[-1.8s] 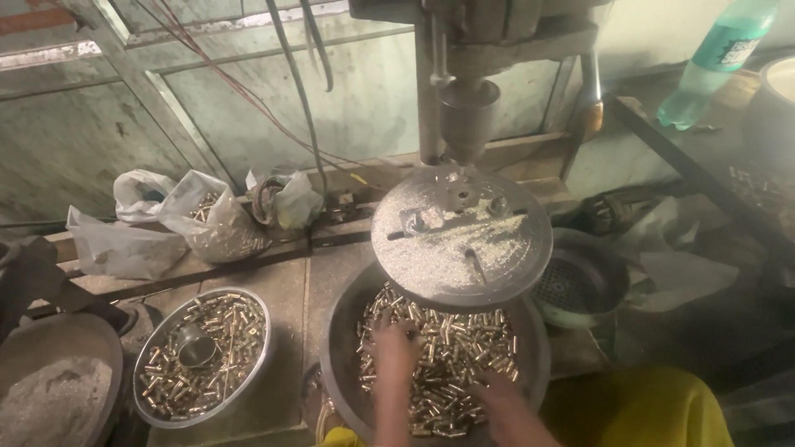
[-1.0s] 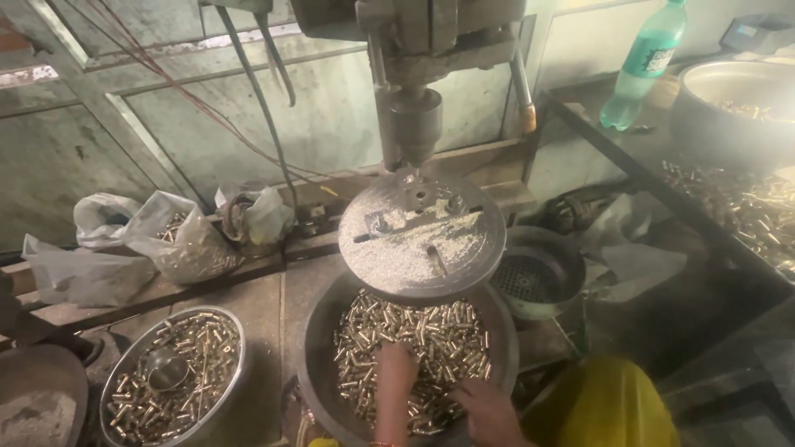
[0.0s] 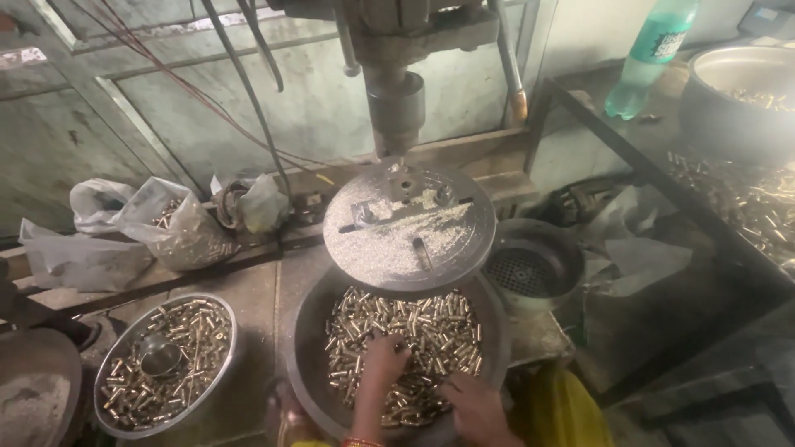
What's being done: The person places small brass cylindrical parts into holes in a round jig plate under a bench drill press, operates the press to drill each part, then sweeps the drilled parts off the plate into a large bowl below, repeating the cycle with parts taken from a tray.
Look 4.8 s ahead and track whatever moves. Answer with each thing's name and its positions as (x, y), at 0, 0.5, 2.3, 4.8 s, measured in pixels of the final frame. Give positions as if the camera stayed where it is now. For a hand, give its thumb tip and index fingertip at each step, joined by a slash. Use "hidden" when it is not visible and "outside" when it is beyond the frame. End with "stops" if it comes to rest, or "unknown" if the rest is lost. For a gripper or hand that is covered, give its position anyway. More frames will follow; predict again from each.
left hand: (409, 352)/(403, 343) (409, 355)/(403, 349) (417, 368)/(410, 354) unknown
right hand: (456, 400)/(442, 389) (452, 404)/(439, 392) (471, 316)/(464, 311) unknown

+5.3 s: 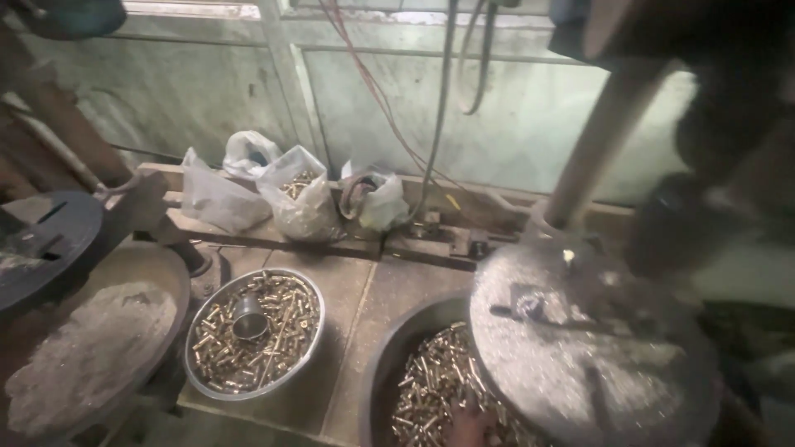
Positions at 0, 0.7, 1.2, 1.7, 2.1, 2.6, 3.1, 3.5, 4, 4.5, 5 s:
round dark metal holder tool: hidden (460, 416) (478, 433) (503, 424) (516, 427) (515, 351) (528, 263) (521, 256) (538, 322) (535, 269) (508, 309)
left hand: (489, 440)/(494, 419) (483, 439)/(483, 428) outside outside outside (611, 418)/(634, 400) (597, 349)/(633, 316) (609, 323)/(588, 240) (628, 388)/(599, 295) (615, 358)/(644, 334) (574, 381)/(568, 347)

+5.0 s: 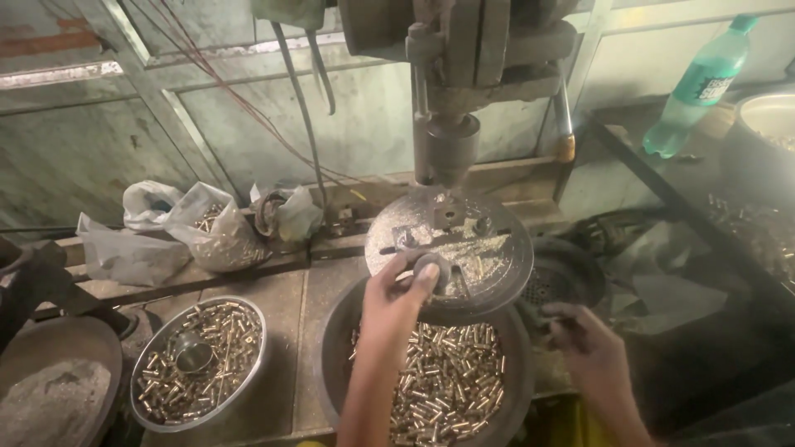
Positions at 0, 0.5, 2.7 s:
round dark metal holder tool: (430, 271) (465, 274) (466, 276)
steel tray of brass parts: (197, 363) (197, 363) (225, 357)
left hand: (432, 275)/(428, 257) (460, 264)/(458, 247) (274, 377)/(275, 375)
right hand: (551, 329)/(547, 308) (500, 380)/(488, 368) (460, 416)/(461, 406)

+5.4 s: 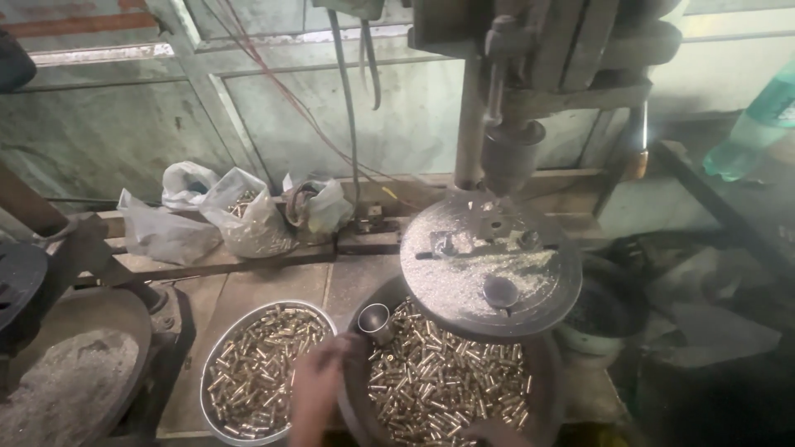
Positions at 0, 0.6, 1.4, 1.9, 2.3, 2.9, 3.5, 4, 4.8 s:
thin brass rod: hidden (669, 268) (581, 206) (580, 197) (577, 204) (592, 256) (519, 283) (521, 277) (523, 273)
left hand: (346, 350)/(353, 339) (474, 422)/(465, 394) (493, 446)/(495, 439) outside unknown
right hand: (491, 445)/(484, 421) (668, 269)/(645, 264) (594, 202)/(580, 209) (584, 196)/(567, 200) (592, 200)/(573, 202) (581, 250)/(567, 242) (505, 265)/(492, 237) (506, 246)/(495, 220) (508, 240)/(494, 213)

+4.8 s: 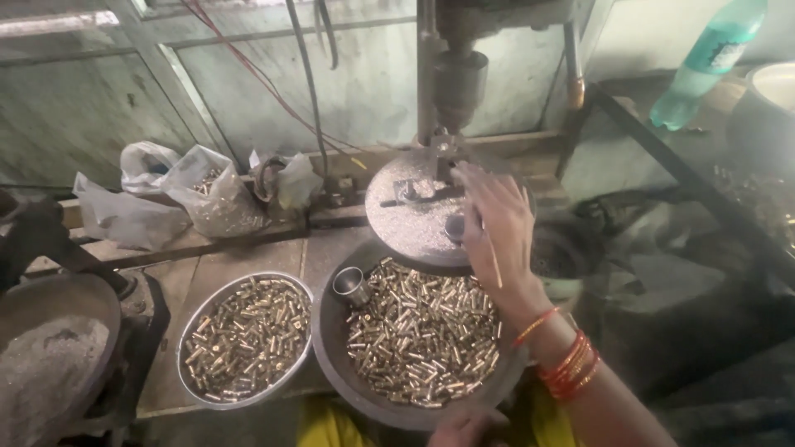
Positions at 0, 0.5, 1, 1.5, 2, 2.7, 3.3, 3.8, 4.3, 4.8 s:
thin brass rod: (481, 228) (477, 233) (482, 234) (488, 227) (486, 224) (477, 226) (492, 222) (486, 222) (547, 161) (543, 142)
left hand: (504, 441)/(496, 420) (485, 415)/(490, 415) unknown
right hand: (465, 198)/(451, 173) (464, 203)/(454, 176) (463, 200)/(450, 176) (464, 191)/(451, 170) (465, 193)/(452, 168) (465, 199)/(451, 173) (465, 192)/(452, 170) (463, 198)/(448, 176) (517, 165)/(523, 155) (485, 158)/(488, 150)

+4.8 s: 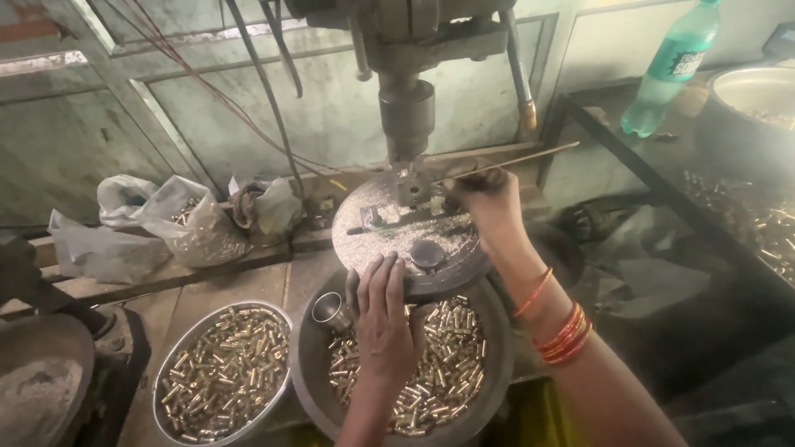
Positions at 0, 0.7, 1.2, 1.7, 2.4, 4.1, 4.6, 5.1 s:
thin brass rod: (506, 163) (510, 172) (614, 222) hidden hidden hidden hidden hidden
round perforated metal sieve: (550, 258) (550, 258) (550, 258) (550, 258) (548, 266) (403, 374) stops
left hand: (430, 299)/(397, 260) (426, 301)/(395, 263) (427, 302)/(398, 264) (432, 302)/(404, 263) (429, 301)/(407, 260) (334, 295)/(327, 281) (286, 369)/(232, 356) (283, 373)/(251, 357)
right hand: (452, 181)/(454, 174) (452, 189)/(455, 180) (534, 228)/(543, 209) (436, 375)/(437, 357) (564, 290)/(564, 275) unknown

